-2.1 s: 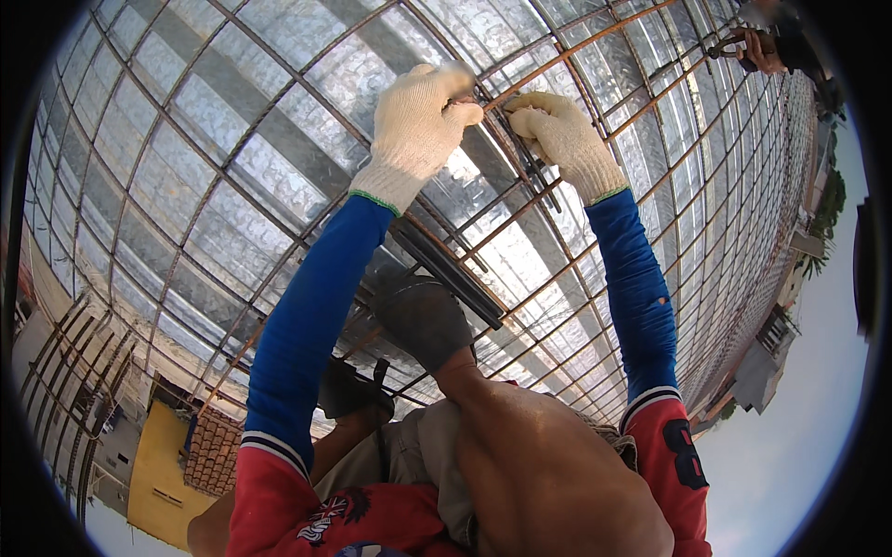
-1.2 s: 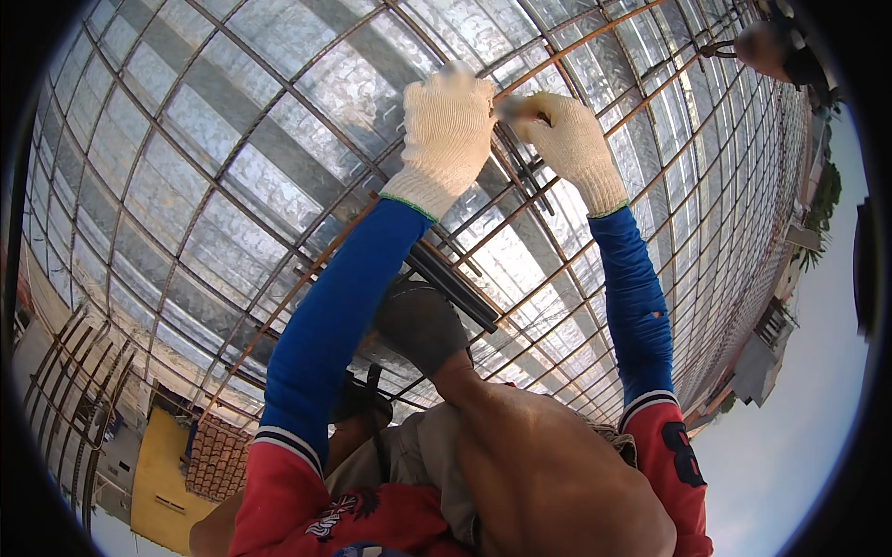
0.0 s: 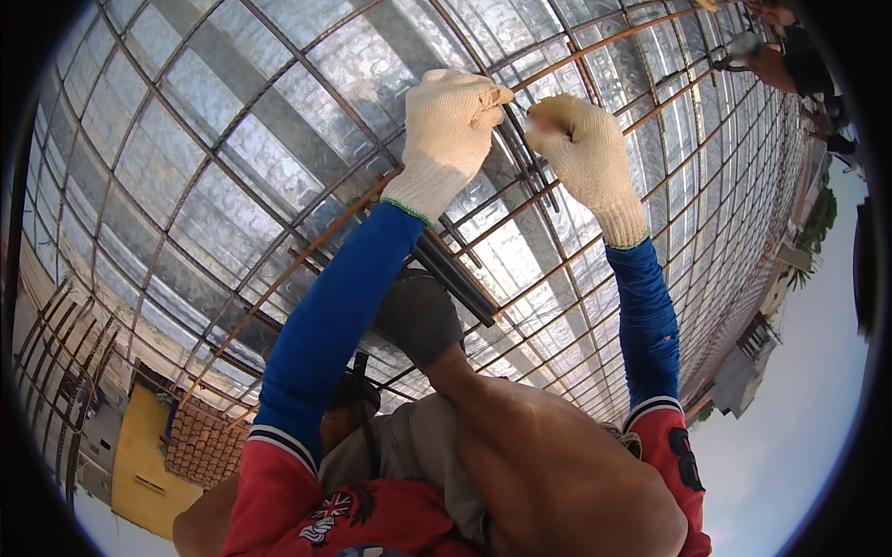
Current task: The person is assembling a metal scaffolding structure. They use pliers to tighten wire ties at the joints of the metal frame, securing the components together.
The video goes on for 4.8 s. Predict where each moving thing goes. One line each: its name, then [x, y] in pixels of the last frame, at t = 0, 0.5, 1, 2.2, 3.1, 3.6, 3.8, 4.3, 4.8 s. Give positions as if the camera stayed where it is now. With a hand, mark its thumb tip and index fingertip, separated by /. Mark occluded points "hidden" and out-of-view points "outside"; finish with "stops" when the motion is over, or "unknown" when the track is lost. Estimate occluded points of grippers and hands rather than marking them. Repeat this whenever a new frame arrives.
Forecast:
thin metal tie wire: [513, 100] [522, 94] [515, 77] [506, 61] [503, 58] [557, 118] [533, 109] [528, 108] [551, 117]
left hand: [497, 112]/[505, 96] [512, 112]/[503, 95] [510, 94]/[503, 94] [495, 83]/[492, 82] [496, 84]/[490, 87] [526, 112]/[523, 94] [489, 102]/[479, 83] [506, 102]/[497, 90] [507, 115]/[508, 101]
right hand: [526, 135]/[534, 115] [539, 106]/[539, 82] [515, 103]/[515, 97] [496, 106]/[512, 93] [495, 113]/[507, 95] [500, 110]/[513, 94] [513, 111]/[517, 103] [529, 116]/[527, 107] [526, 122]/[529, 111]

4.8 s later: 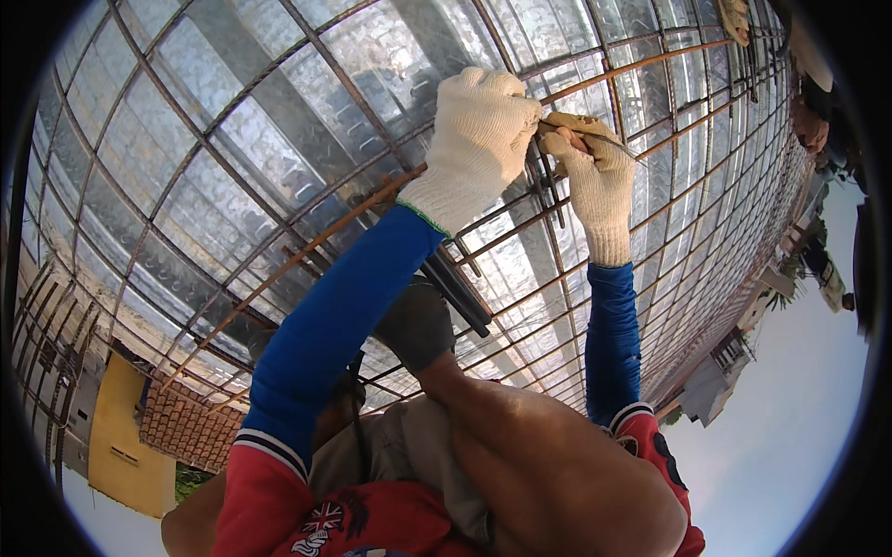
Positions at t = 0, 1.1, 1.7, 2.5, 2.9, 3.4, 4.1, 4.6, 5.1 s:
thin metal tie wire: [574, 132] [582, 102] [579, 123] [550, 80] [540, 88] [535, 122] [541, 134] [533, 123] [558, 101]
left hand: [529, 123]/[532, 109] [527, 122]/[521, 107] [519, 106]/[518, 96] [534, 111]/[524, 102] [528, 107]/[511, 95] [535, 135]/[531, 123] [538, 158]/[543, 148] [543, 160]/[542, 153] [535, 87]/[524, 76]
right hand: [548, 135]/[551, 122] [540, 108]/[540, 86] [540, 127]/[545, 108] [530, 112]/[537, 108] [521, 110]/[535, 101] [525, 116]/[533, 108] [541, 121]/[547, 101] [537, 119]/[548, 109] [533, 122]/[541, 114]

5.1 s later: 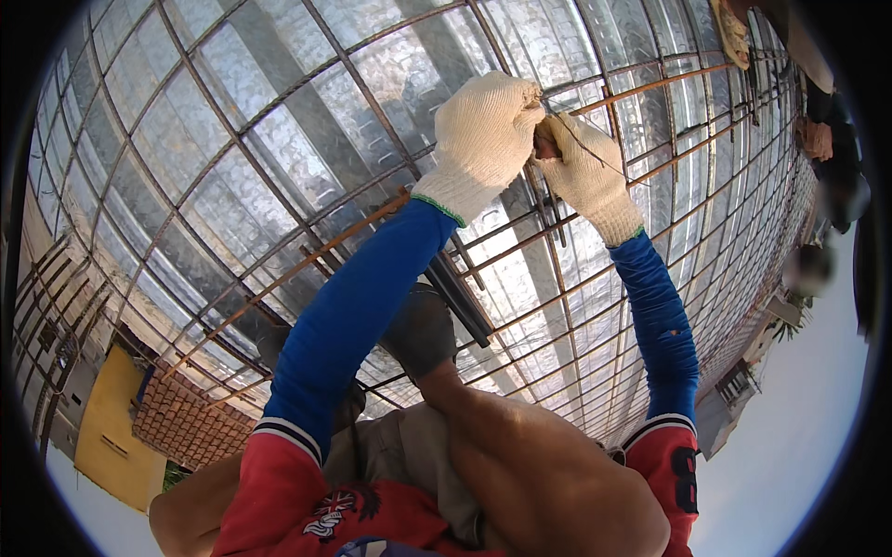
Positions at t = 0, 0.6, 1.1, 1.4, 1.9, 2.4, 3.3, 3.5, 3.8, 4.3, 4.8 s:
black long-handled pliers: [445, 281] [445, 281] [445, 281] [423, 300] [396, 322] [427, 405] [605, 197] [600, 205] [596, 210] [603, 179] [618, 167]
thin metal tie wire: [560, 125] [566, 89] hidden hidden hidden hidden hidden hidden hidden hidden hidden
left hand: [539, 112]/[530, 102] [560, 93]/[539, 85] [456, 133]/[445, 128] [457, 173]/[440, 166] [419, 172]/[408, 188] [463, 146]/[458, 164] [663, 232]/[676, 250] [660, 235]/[669, 252] [663, 241]/[662, 262] [665, 203]/[667, 224] [665, 182]/[685, 200]
right hand: [537, 144]/[545, 137] [508, 131]/[536, 142] [455, 287]/[481, 262] [446, 296]/[474, 269] [458, 299]/[472, 305] [510, 368]/[543, 346] [658, 237]/[679, 226] [655, 233]/[672, 217] [659, 235]/[670, 213] [662, 210]/[665, 186] [675, 200]/[665, 154]

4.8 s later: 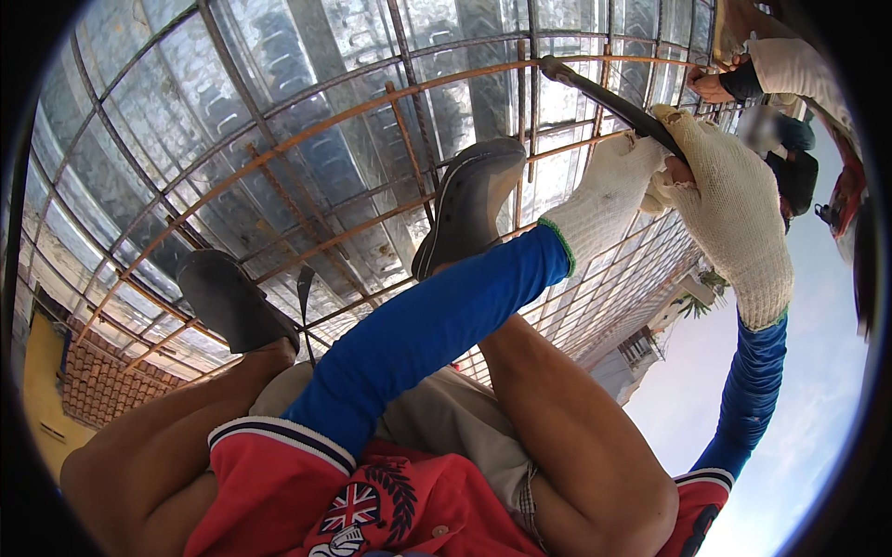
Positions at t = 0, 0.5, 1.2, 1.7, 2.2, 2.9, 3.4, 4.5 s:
black long-handled pliers: [634, 117] [626, 127] [642, 131] [645, 126] [647, 117] [642, 112] [637, 100] [616, 110]
left hand: [655, 144]/[667, 165] [645, 155]/[643, 155] [572, 110]/[549, 90] [558, 92]/[537, 66] [569, 97]/[546, 70] [604, 128]/[576, 127] [597, 69]/[594, 94] [622, 163]/[624, 176]
right hand: [672, 160]/[672, 120] [651, 168]/[646, 166] [656, 172]/[661, 176] [684, 131]/[664, 138] [688, 123]/[670, 137] [674, 179]/[670, 145] [691, 148]/[683, 97] [645, 139]/[645, 111]

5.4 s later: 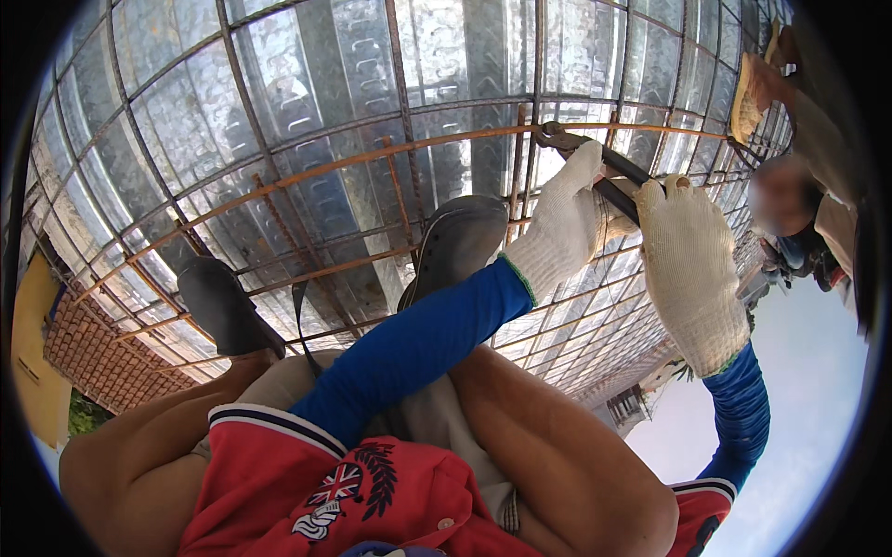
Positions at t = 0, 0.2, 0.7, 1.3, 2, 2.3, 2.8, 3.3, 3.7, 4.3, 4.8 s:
black long-handled pliers: [617, 180] [616, 184] [610, 201] [601, 201] [601, 212] [597, 212] [604, 209] stops
left hand: [592, 144]/[619, 162] [595, 144]/[628, 165] [587, 151]/[588, 166] [589, 139]/[590, 154] [604, 158]/[593, 171] [605, 159]/[596, 172] [611, 162]/[609, 170] [607, 164]/[606, 177] [611, 162]/[609, 178] [617, 151]/[607, 172] [605, 160]/[600, 198]
right hand: [653, 234]/[652, 197] [650, 229]/[653, 202] [610, 237]/[616, 242] [625, 263]/[643, 231] [604, 265]/[611, 256] [603, 267]/[601, 260] [622, 267]/[615, 246] [626, 262]/[621, 260] [627, 260]/[621, 258] [629, 254]/[622, 271] [617, 253]/[625, 260]

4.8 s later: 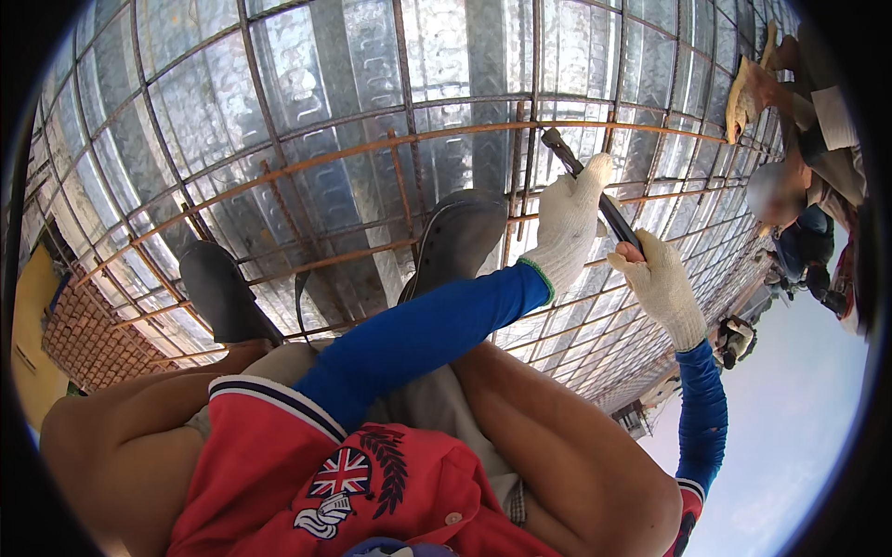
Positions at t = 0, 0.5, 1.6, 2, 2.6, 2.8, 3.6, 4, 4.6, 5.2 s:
black long-handled pliers: [606, 207] [594, 207] [609, 193] [591, 206] [590, 219] [595, 214] [595, 207] [596, 204] [577, 216] [577, 211]
left hand: [603, 160]/[600, 199] [594, 166]/[594, 183] [600, 154]/[600, 181] [605, 161]/[595, 183] [600, 158]/[588, 185] [605, 162]/[592, 191] [610, 175]/[592, 203] [606, 163]/[606, 183] [604, 175]/[594, 193] [591, 177]/[577, 203]
right hand: [617, 253]/[625, 261] [605, 256]/[607, 257] [628, 240]/[650, 223] [597, 256]/[606, 266] [584, 276]/[599, 265] [589, 274]/[597, 270] [601, 249]/[610, 252] [601, 241]/[627, 220] [578, 266]/[583, 271] [572, 259]/[579, 274]

